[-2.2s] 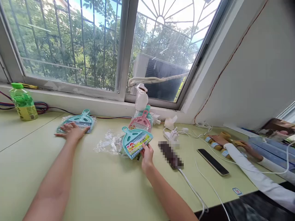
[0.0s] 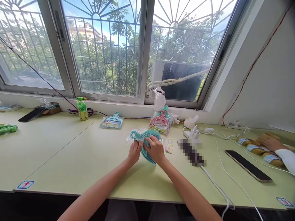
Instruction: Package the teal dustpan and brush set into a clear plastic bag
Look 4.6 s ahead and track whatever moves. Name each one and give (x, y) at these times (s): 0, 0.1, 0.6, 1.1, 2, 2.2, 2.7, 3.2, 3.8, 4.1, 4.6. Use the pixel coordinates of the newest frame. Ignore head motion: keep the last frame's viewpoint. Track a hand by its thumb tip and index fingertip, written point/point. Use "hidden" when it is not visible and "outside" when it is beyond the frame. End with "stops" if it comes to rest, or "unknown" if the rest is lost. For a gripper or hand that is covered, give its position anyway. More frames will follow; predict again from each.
teal dustpan: (148, 145) (149, 146) (138, 138) (137, 148) (137, 149) (139, 149) (150, 146) (151, 150) stops
teal hand brush: (148, 144) (149, 146) (172, 136) (166, 150) (167, 152) (166, 150) (151, 158) (151, 153) stops
left hand: (143, 145)/(141, 142) (144, 145)/(143, 142) (128, 131)/(130, 131) (130, 135)/(128, 140) (131, 139)/(126, 144) (132, 138)/(128, 144) (143, 145)/(139, 152) (141, 151)/(141, 152) (137, 143)/(143, 142) (137, 143)/(144, 140) (136, 142)/(144, 139)
right hand: (144, 144)/(143, 141) (146, 144)/(145, 142) (173, 128)/(170, 130) (163, 143)/(164, 143) (163, 144)/(165, 144) (162, 142)/(165, 142) (147, 148)/(151, 149) (147, 148)/(148, 146) (147, 147)/(148, 145) stops

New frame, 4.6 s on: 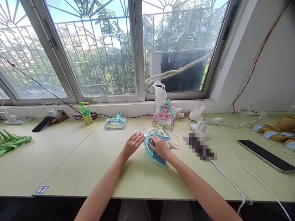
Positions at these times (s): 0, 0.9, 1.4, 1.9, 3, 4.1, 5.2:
teal dustpan: (154, 148) (151, 146) (150, 139) (142, 132) (147, 137) stops
teal hand brush: (155, 149) (152, 147) (150, 139) (142, 132) (146, 137) stops
colorful label card: (176, 141) (176, 141) (176, 141) (175, 138) (175, 137) (153, 138) (158, 138)
left hand: (139, 141)/(146, 137) (141, 136)/(136, 125) (148, 140)/(148, 136) (140, 136)/(139, 130) (143, 138)/(143, 136) (146, 140)/(145, 135) (146, 140)/(144, 135)
right hand: (150, 143)/(149, 142) (151, 138)/(151, 136) (159, 134)/(154, 129) (176, 136)/(174, 129) (175, 136)/(175, 135) (152, 139)/(152, 131) (158, 133)/(157, 134)

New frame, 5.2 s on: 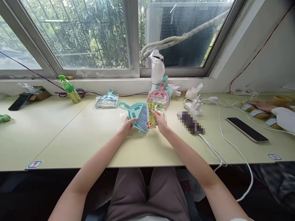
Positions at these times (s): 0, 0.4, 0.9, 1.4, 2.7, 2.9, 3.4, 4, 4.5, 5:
teal dustpan: (138, 115) (140, 116) (140, 115) (139, 114) (140, 114) (140, 114) (140, 113) (146, 107) (148, 107) (144, 115)
teal hand brush: (138, 115) (139, 113) (139, 113) (137, 112) (138, 112) (138, 112) (139, 112) (144, 106) (145, 105) (142, 114)
colorful label card: (151, 116) (148, 119) (147, 119) (144, 116) (145, 115) (145, 116) (145, 115) (152, 109) (154, 108) (150, 115)
clear plastic bag: (125, 122) (125, 122) (125, 122) (125, 122) (125, 122) (125, 122) (125, 122) (132, 126) (116, 122) (109, 122)
left hand: (139, 118)/(137, 113) (141, 119)/(139, 111) (143, 122)/(140, 112) (140, 120)/(137, 112) (140, 119)/(137, 112) (140, 119)/(137, 112) (140, 119)/(137, 111) (132, 114)/(132, 119) (129, 121)/(128, 121) (121, 119)/(120, 119)
right hand: (151, 110)/(150, 112) (150, 113)/(151, 115) (149, 113)/(152, 115) (149, 114)/(154, 109) (150, 112)/(149, 112) (148, 113)/(149, 112) (147, 115)/(147, 112) (154, 110)/(155, 107) (155, 109)/(156, 106) (151, 115)/(151, 112)

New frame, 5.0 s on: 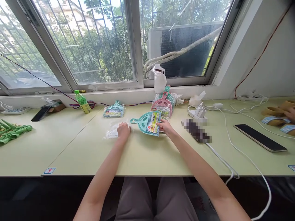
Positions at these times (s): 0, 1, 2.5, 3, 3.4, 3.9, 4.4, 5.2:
teal dustpan: (148, 123) (144, 126) (147, 119) (149, 119) stops
teal hand brush: (146, 122) (142, 126) (145, 117) (147, 117) stops
colorful label card: (154, 123) (149, 126) (152, 122) stops
clear plastic bag: (116, 131) (127, 125) (144, 115) (146, 116) (150, 114) (149, 115) (147, 117) (151, 118)
left hand: (127, 127)/(126, 127) (130, 123)/(132, 121) (145, 125)/(148, 124) (150, 129)/(149, 124) (145, 123)/(146, 129) (149, 127)/(149, 125) (146, 124)/(147, 122) (146, 126)/(146, 123)
right hand: (156, 123)/(155, 120) (149, 126)/(150, 122) (153, 122)/(154, 120) stops

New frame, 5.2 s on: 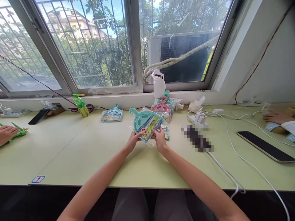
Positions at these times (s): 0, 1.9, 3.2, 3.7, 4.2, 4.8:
teal dustpan: (147, 123) (144, 128) (145, 128) (148, 125) (144, 123) (144, 124)
colorful label card: (151, 128) (145, 131) (146, 134) (149, 130) (146, 129) (145, 130)
left hand: (144, 132)/(144, 129) (136, 131)/(138, 128) (138, 139)/(140, 137) (139, 129)/(136, 123) (138, 129)/(131, 123) (139, 129)/(139, 130)
right hand: (152, 129)/(154, 126) (162, 126)/(155, 122) (156, 129)/(156, 121) (159, 126)/(158, 123) (155, 127)/(156, 122) (154, 128)/(155, 123)

